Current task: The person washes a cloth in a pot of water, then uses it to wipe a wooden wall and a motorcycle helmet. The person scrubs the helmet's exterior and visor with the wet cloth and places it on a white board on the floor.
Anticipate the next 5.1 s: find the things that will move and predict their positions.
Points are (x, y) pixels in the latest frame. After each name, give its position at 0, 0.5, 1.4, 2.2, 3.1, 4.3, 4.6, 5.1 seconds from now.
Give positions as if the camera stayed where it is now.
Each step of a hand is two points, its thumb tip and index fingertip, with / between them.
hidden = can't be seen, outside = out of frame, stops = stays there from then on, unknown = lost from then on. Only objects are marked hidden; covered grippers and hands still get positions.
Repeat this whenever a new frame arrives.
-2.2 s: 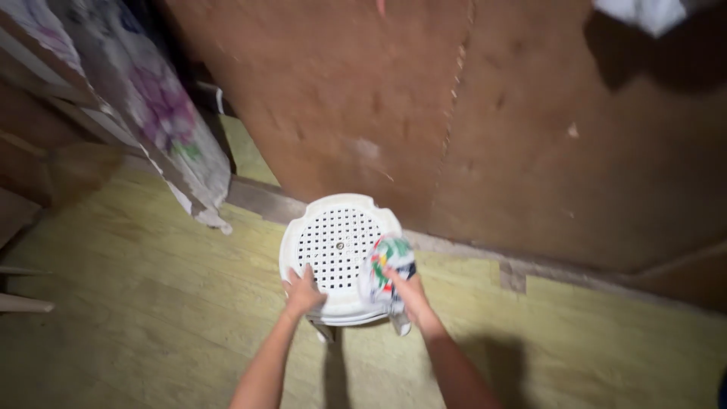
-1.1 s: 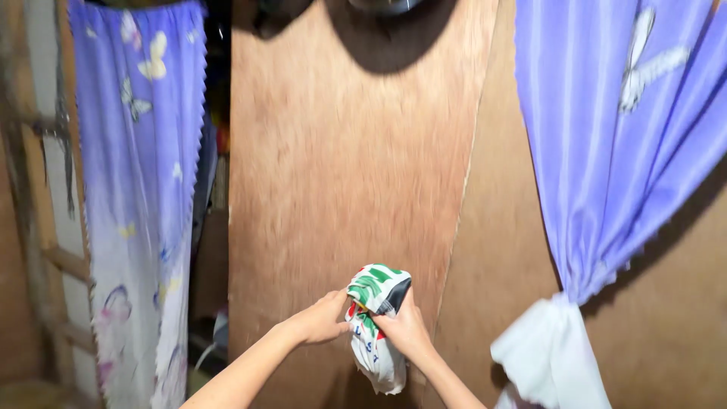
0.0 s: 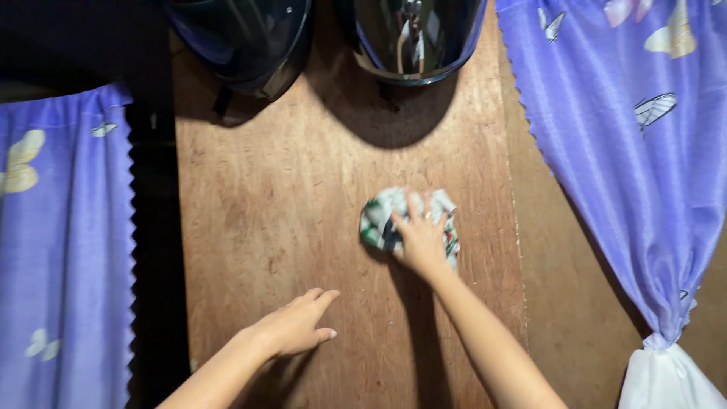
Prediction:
white cloth with green, red and black print: (407, 227) (455, 168) (439, 149) (441, 92) (469, 135) (430, 161) (384, 181) (402, 150)
left hand: (331, 336)/(335, 291) (407, 261)/(408, 227) (416, 207)/(397, 174) (417, 214)/(402, 175) (414, 215)/(399, 177) (370, 227)/(361, 189) (334, 243)/(318, 199) (311, 257)/(315, 204)
right hand: (400, 248)/(391, 209) (460, 181)/(438, 161) (441, 155)/(424, 140) (405, 91)/(408, 74) (463, 140)/(446, 124) (425, 158)/(414, 136) (376, 192)/(365, 158) (391, 159)/(390, 135)

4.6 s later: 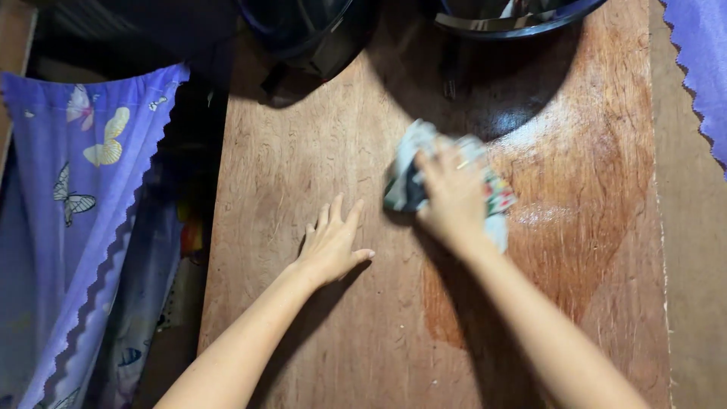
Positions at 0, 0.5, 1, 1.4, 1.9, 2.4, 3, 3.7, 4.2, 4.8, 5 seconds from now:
white cloth with green, red and black print: (445, 184) (477, 146) (425, 206) (498, 259) (560, 304) outside outside hidden outside outside outside
left hand: (370, 255)/(359, 197) (342, 267)/(356, 204) (337, 283)/(357, 222) (422, 301)/(416, 236) outside/(437, 343) outside outside unknown
right hand: (434, 197)/(424, 149) (460, 157)/(463, 123) (430, 212)/(404, 170) (501, 270)/(473, 230) (553, 323)/(522, 289) unknown

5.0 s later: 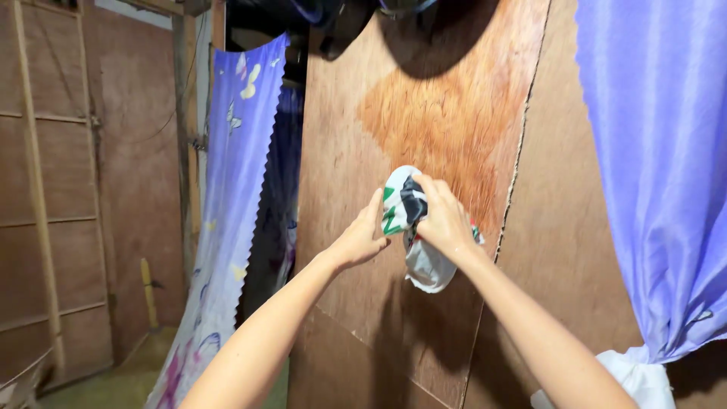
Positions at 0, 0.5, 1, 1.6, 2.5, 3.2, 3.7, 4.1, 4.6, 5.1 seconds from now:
white cloth with green, red and black print: (420, 225) (453, 165) (457, 141) (490, 114) (483, 142) (476, 47) (504, 57) (533, 46) outside outside
left hand: (390, 242)/(377, 187) (394, 216)/(383, 168) (415, 181)/(407, 139) (407, 205)/(409, 171) (395, 135)/(401, 131) (426, 35)/(468, 62) (507, 26)/(535, 52) (525, 10)/(540, 31) outside outside
right hand: (420, 213)/(417, 179) (452, 150)/(438, 120) (458, 138)/(437, 110) (480, 116)/(469, 98) (478, 152)/(470, 119) (488, 19)/(512, 2) (510, 63)/(507, 16) (581, 27)/(576, 38) outside outside

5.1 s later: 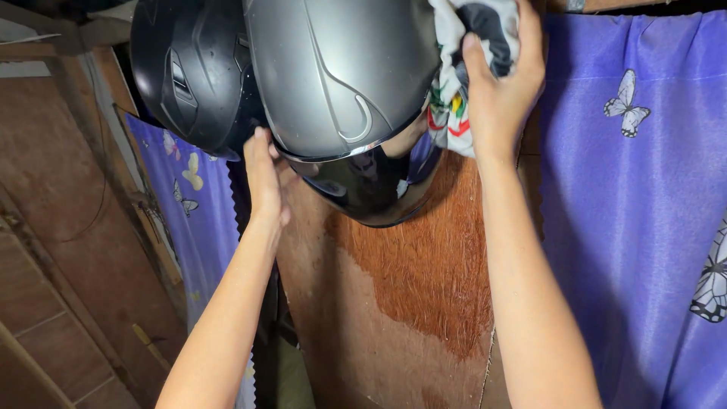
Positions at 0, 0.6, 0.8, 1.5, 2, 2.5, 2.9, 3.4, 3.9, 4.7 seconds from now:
white cloth with green, red and black print: (468, 70) (481, 109) (486, 101) outside (478, 67) (489, 36) outside (510, 73) (510, 184) hidden
silver-gray motorcycle helmet with dark visor: (346, 97) (356, 90) (359, 92) (360, 120) (363, 98) (357, 74) (358, 11) (357, 101) (395, 193) (377, 291)
left hand: (260, 131)/(277, 134) (276, 106)/(316, 117) (296, 100)/(327, 112) (290, 88)/(320, 93) (298, 86)/(332, 94) (279, 53)/(319, 58) (257, 22)/(305, 26) (231, 94)/(282, 91) (279, 167)/(318, 173) (288, 277)/(328, 280)
right hand: (471, 36)/outside (493, 92)/(517, 73) (500, 80)/(521, 60) (332, 57)/outside (488, 25)/(503, 10) (490, 13)/outside outside (499, 100)/(516, 86) (496, 204)/(498, 193) (441, 264)/(436, 258)

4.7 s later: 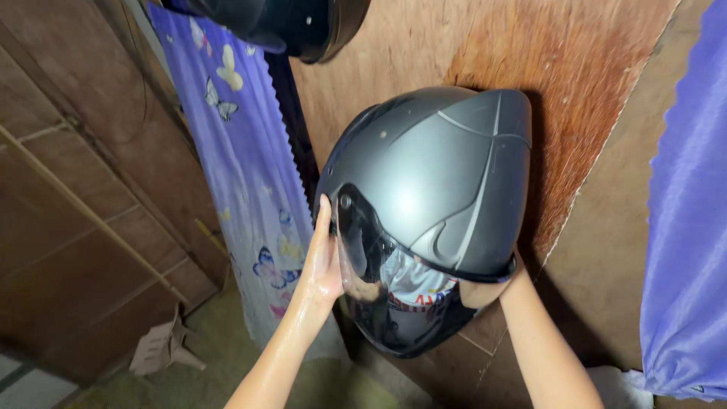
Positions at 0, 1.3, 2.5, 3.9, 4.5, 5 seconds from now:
white cloth with green, red and black print: hidden (353, 241) (389, 225) (399, 256) (409, 251) (429, 241)
silver-gray motorcycle helmet with dark visor: (423, 216) (363, 308) (368, 285) (371, 304) stops
left hand: (324, 194)/(368, 200) (360, 273)/(353, 253) (344, 242)/(356, 239) (341, 270)/(356, 272) (360, 290)/(361, 281) (353, 286)/(356, 272)
right hand: (498, 190)/(492, 182) (332, 268)/(336, 236) (388, 232)/(395, 209) (398, 257)/(405, 235) (397, 240)/(409, 223) (421, 233)/(420, 219)

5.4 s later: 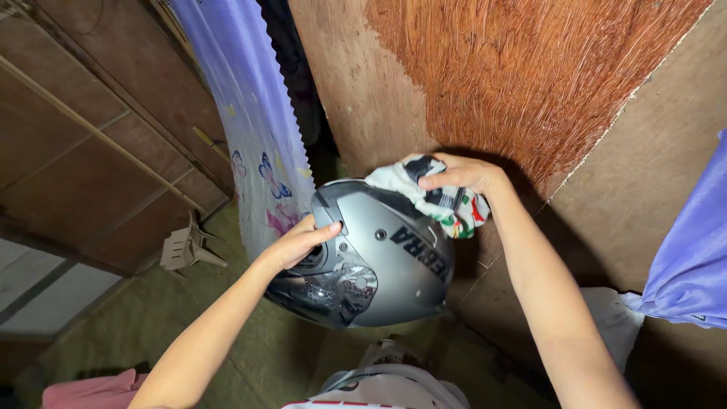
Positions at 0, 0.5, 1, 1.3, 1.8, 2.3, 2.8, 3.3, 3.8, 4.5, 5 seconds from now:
white cloth with green, red and black print: (434, 193) (422, 219) (440, 214) (445, 225) (447, 224) (413, 251) (414, 219) (434, 265) (400, 288) (427, 242) (424, 221)
silver-gray motorcycle helmet with dark visor: (363, 252) (360, 251) (364, 244) (364, 239) (359, 242) (351, 242) (368, 243) (340, 238) (332, 247) (401, 280) (388, 235)
left hand: (337, 225)/(347, 213) (355, 207)/(360, 219) (308, 198)/(329, 206) (287, 187)/(309, 193) (337, 205)/(342, 216) (346, 240)/(349, 231) (341, 214)/(348, 212) (303, 200)/(318, 212) (291, 196)/(309, 212) (404, 214)/(418, 235) (367, 201)/(385, 211)
right hand: (423, 187)/(404, 168) (412, 207)/(414, 195) (438, 198)/(434, 196) (442, 204)/(435, 204) (426, 207)/(433, 186) (396, 223)/(394, 206) (387, 199)/(394, 191) (412, 254)/(388, 227) (385, 279)/(366, 257) (412, 281)/(388, 271) (399, 207)/(398, 187)

